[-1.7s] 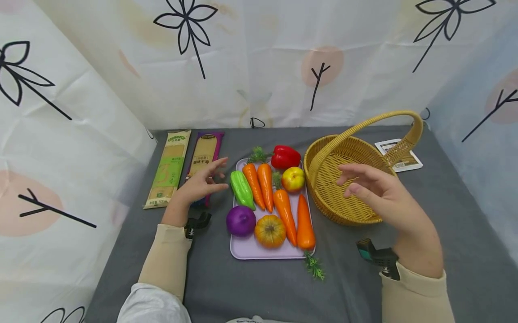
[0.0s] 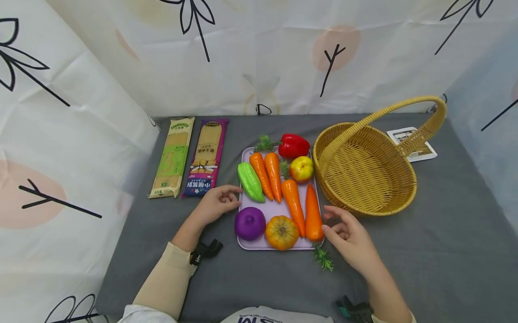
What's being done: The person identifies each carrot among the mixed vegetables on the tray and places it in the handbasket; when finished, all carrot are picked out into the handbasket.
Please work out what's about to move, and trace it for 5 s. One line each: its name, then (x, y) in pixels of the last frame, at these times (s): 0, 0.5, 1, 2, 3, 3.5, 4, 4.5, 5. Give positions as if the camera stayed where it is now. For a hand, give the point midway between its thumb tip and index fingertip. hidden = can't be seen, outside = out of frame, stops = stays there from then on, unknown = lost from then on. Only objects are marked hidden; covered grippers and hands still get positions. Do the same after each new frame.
orange toy carrot: (313, 216) (312, 212) (311, 210) (312, 215) (362, 204) (404, 189) (387, 172) (355, 168) (342, 176)
right hand: (323, 218) (314, 228) (316, 228) (327, 222) (382, 214) (423, 210) (405, 185) (374, 174) (354, 181)

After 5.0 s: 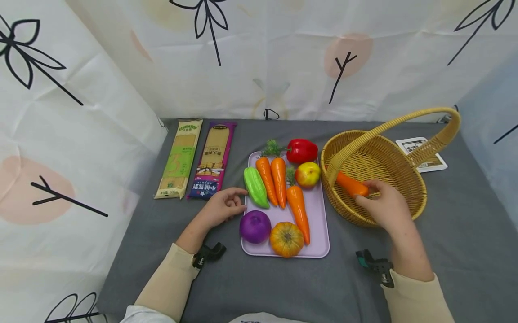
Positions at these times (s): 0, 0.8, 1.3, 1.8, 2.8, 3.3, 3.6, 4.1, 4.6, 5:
orange toy carrot: (299, 211) (299, 211) (299, 211) (299, 211) (299, 211) (299, 211) (298, 209) (299, 209) (300, 205) (306, 202)
right hand: (361, 190) (352, 199) (365, 184) (374, 179) (308, 211) (297, 212) (299, 211) (300, 215) (302, 212) (310, 212)

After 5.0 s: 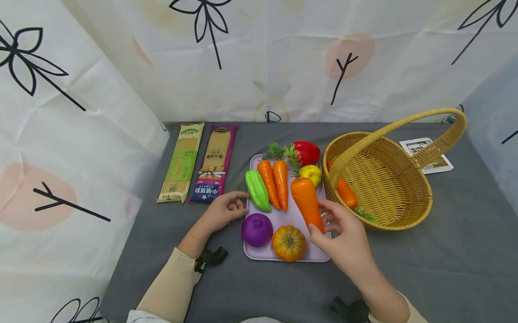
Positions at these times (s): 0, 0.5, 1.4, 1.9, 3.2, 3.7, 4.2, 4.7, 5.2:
orange toy carrot: (308, 205) (335, 196) (397, 184) (423, 197) (375, 170) (359, 186) (357, 188) (363, 192) (363, 192)
right hand: (312, 216) (337, 206) (396, 195) (422, 205) (378, 172) (364, 190) (363, 197) (383, 178) (395, 169)

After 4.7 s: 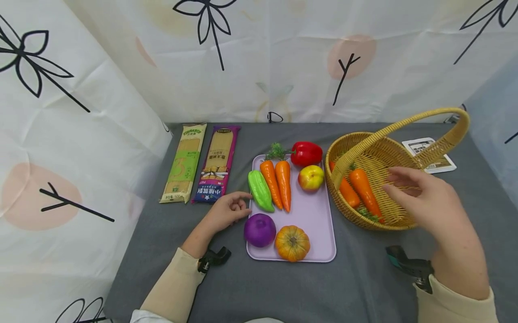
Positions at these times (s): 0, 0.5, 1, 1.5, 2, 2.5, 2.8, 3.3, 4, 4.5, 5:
orange toy carrot: (284, 184) (284, 184) (284, 184) (284, 184) (284, 184) (283, 182) (283, 181) (282, 180) (287, 171) (289, 156) (323, 144)
right hand: (386, 178) (399, 169) (344, 176) (294, 180) (287, 193) (286, 198) (284, 199) (287, 200) (296, 185) (305, 174) (351, 167)

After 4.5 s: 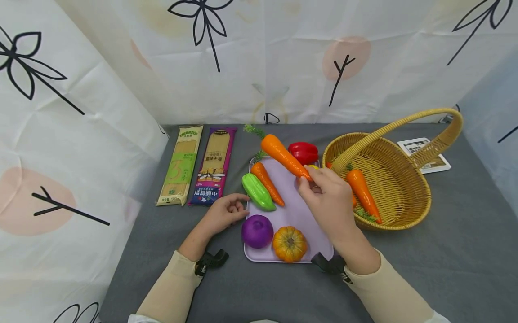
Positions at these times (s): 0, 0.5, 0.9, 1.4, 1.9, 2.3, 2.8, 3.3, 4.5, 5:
orange toy carrot: (286, 157) (320, 145) (357, 139) (414, 158) (459, 203) (418, 185) (389, 174) (377, 180) (373, 185) (373, 185)
right hand: (301, 175) (347, 168) (391, 165) (451, 185) (492, 235) (443, 207) (409, 188) (392, 199) (370, 171) (310, 179)

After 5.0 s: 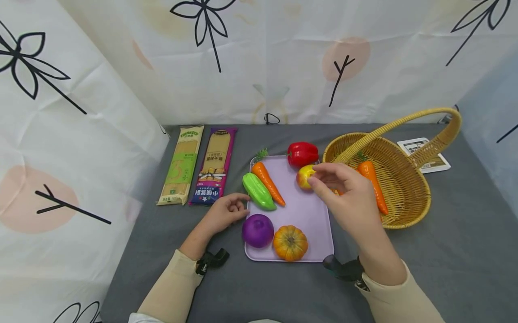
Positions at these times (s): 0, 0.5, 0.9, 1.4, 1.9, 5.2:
orange toy carrot: (267, 182) (267, 182) (267, 181) (267, 181) (265, 177) (408, 165)
right hand: (310, 177) (278, 190) (276, 198) (280, 198) (282, 191) (440, 176)

